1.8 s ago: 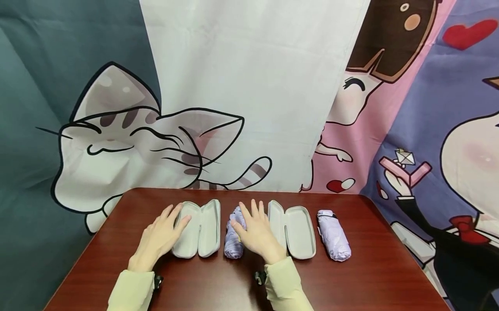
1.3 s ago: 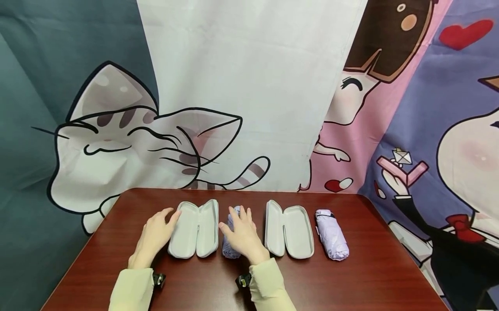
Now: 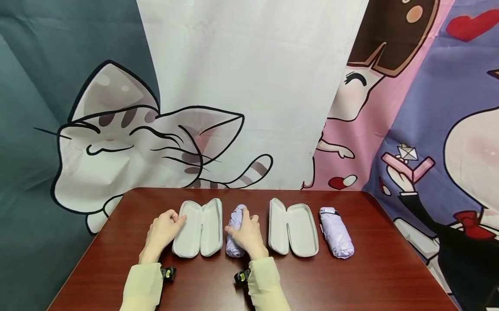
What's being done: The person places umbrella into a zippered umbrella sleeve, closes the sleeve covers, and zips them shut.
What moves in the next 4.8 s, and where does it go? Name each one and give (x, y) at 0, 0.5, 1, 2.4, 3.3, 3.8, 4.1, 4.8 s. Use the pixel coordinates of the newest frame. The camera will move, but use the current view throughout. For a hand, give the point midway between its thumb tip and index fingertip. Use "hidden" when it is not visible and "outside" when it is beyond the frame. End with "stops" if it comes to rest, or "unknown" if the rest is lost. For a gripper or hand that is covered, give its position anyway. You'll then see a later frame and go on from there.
folded lavender umbrella: (236, 232) (238, 232) (241, 231) (222, 227) (212, 226) (215, 229) stops
right hand: (235, 219) (237, 220) (241, 218) (221, 214) (210, 215) (214, 216) stops

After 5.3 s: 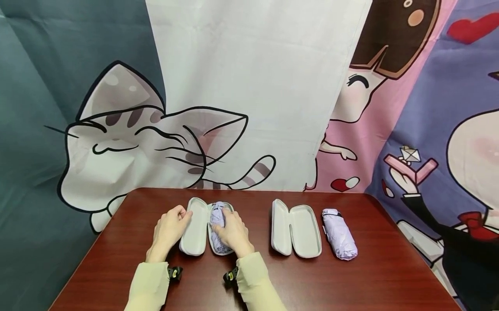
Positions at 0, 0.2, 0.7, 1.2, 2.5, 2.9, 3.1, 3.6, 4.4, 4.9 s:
lavender zippered umbrella case: (207, 227) (207, 228) (209, 228) (210, 227) (214, 227) (219, 226) (219, 227) (223, 227) stops
left hand: (186, 216) (187, 217) (189, 216) (189, 216) (200, 206) (211, 207) (214, 208) (224, 214) (229, 217) (230, 219)
right hand: (217, 217) (216, 219) (220, 217) (234, 215) (234, 225) stops

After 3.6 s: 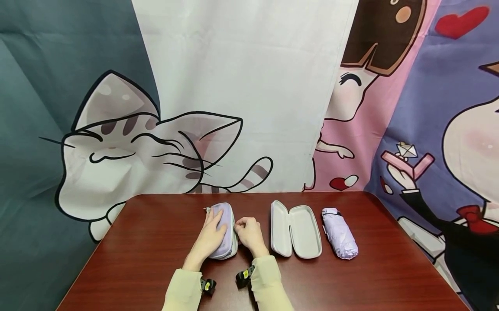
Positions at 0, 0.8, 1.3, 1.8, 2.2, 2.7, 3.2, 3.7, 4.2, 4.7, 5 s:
left hand: (222, 218) (227, 221) (229, 222) (223, 223) (223, 223) (207, 222) (205, 229) (204, 236) (204, 239) (200, 246) (198, 247)
right hand: (233, 228) (236, 228) (235, 227) (221, 217) (214, 216) (217, 225) (221, 233) stops

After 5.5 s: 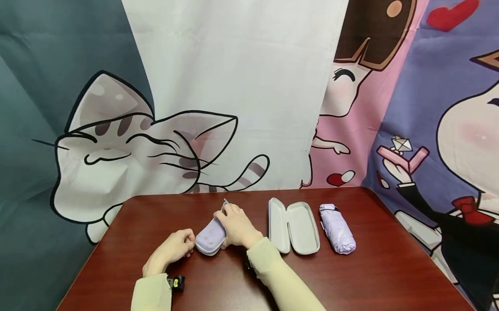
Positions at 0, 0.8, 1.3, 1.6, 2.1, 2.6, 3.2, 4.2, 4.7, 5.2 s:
left hand: (191, 247) (186, 246) (186, 245) (186, 242) (185, 243) (186, 249) (192, 245) (198, 242) stops
right hand: (216, 234) (213, 235) (208, 237) (206, 235) (206, 233) (205, 233) (211, 233) (216, 239) (214, 238) (225, 232)

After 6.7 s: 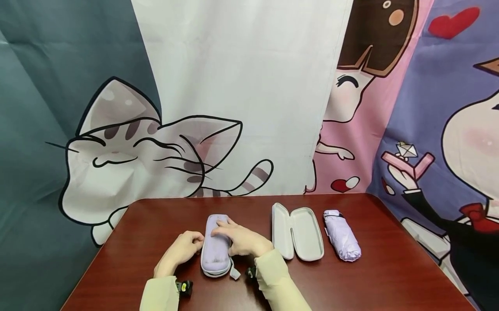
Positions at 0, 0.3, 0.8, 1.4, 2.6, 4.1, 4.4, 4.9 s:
left hand: (202, 246) (202, 244) (200, 245) (195, 249) (192, 247) (185, 250) stops
right hand: (220, 246) (221, 247) (218, 249) (215, 247) (209, 253) (210, 245) (211, 242) (218, 243)

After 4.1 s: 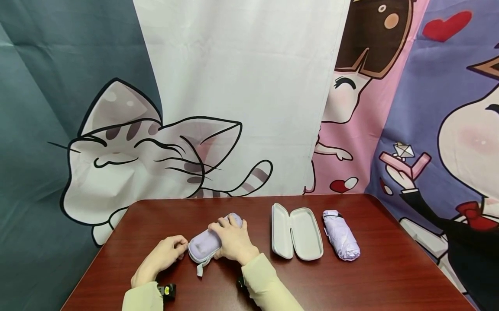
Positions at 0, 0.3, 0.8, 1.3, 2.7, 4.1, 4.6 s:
left hand: (185, 250) (185, 251) (185, 251) (185, 252) (189, 257) (198, 240) (205, 231)
right hand: (210, 244) (211, 242) (218, 242) (221, 243) (224, 241) (221, 234) (225, 232)

